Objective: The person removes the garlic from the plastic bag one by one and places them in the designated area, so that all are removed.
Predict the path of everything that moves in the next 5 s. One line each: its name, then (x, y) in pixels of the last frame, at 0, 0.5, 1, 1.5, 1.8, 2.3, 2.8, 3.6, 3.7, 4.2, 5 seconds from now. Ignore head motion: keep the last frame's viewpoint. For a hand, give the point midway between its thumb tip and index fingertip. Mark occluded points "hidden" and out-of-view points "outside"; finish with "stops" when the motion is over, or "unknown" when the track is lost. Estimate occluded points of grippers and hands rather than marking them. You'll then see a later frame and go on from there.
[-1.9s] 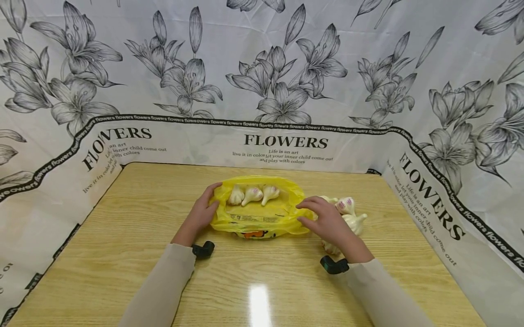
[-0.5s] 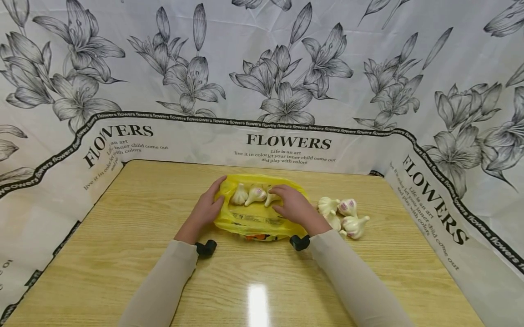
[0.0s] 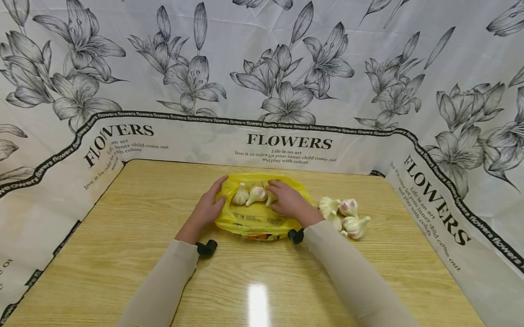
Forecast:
white garlic bulb: (270, 197) (270, 197) (274, 203) (275, 205) (274, 205) (275, 204) (280, 203) (292, 205) (295, 206) (310, 207) (335, 208)
right hand: (277, 195) (278, 194) (283, 202) (283, 202) (281, 202) (281, 202) (284, 201) (294, 203) (297, 204) (310, 206) (337, 206)

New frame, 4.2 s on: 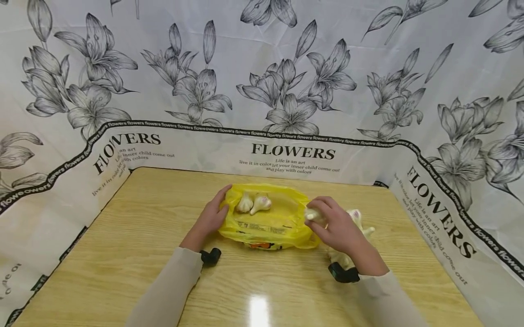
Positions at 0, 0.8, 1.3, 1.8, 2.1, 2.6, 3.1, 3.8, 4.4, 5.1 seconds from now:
white garlic bulb: (314, 215) (340, 216) (350, 217) (357, 221) (360, 227) (364, 238) (363, 250) (363, 255) stops
right hand: (314, 215) (341, 215) (353, 219) (362, 222) (364, 226) (368, 236) (366, 245) (365, 248) (367, 247) (366, 240)

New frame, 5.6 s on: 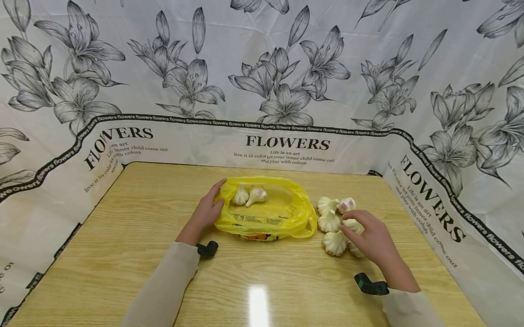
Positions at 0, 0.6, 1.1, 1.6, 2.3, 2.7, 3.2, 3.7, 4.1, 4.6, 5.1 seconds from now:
right hand: (348, 223) (323, 215) (307, 212) (289, 208) (271, 205) (265, 202) (261, 201) (259, 201) (264, 199) (268, 200) (272, 201)

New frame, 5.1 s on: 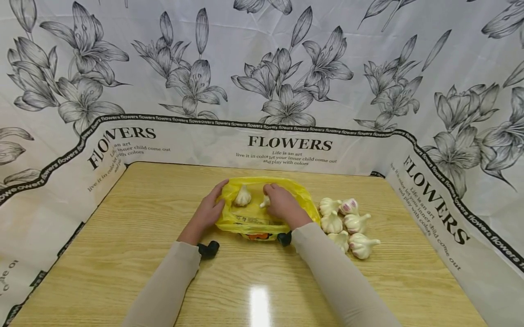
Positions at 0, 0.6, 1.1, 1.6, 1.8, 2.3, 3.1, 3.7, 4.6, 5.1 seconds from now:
white garlic bulb: (266, 202) (268, 202) (273, 200) (281, 198) (285, 196) (297, 193) (330, 187) (356, 186) (375, 197) (378, 199)
right hand: (274, 201) (272, 203) (276, 201) (284, 198) (288, 197) (300, 193) (334, 183) (361, 183) (382, 191) (386, 191)

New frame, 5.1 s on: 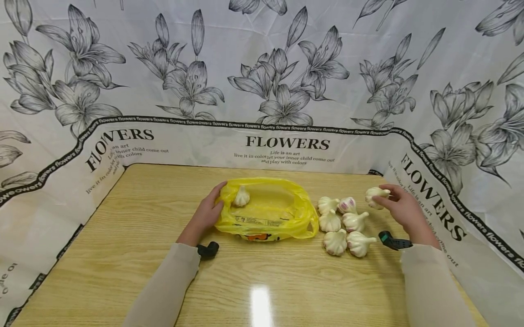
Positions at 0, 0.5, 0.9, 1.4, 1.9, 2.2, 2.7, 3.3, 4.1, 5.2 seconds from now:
white garlic bulb: (375, 197) (374, 205) (370, 211) stops
right hand: (383, 189) (380, 198) (376, 204) (374, 206) (373, 207) (373, 207) (376, 207) (380, 197) (350, 190) (305, 192)

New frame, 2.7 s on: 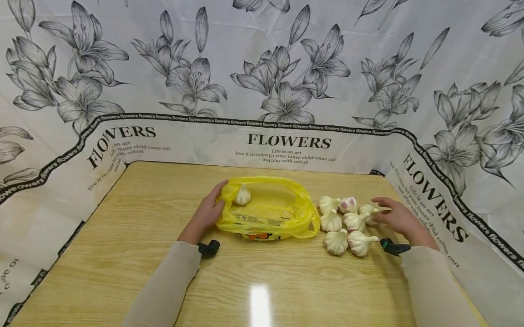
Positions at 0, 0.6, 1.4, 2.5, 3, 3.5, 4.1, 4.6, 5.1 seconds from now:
right hand: (377, 207) (381, 197) (352, 189) (306, 191) (293, 192) (280, 194) (268, 195) (262, 195) (257, 193)

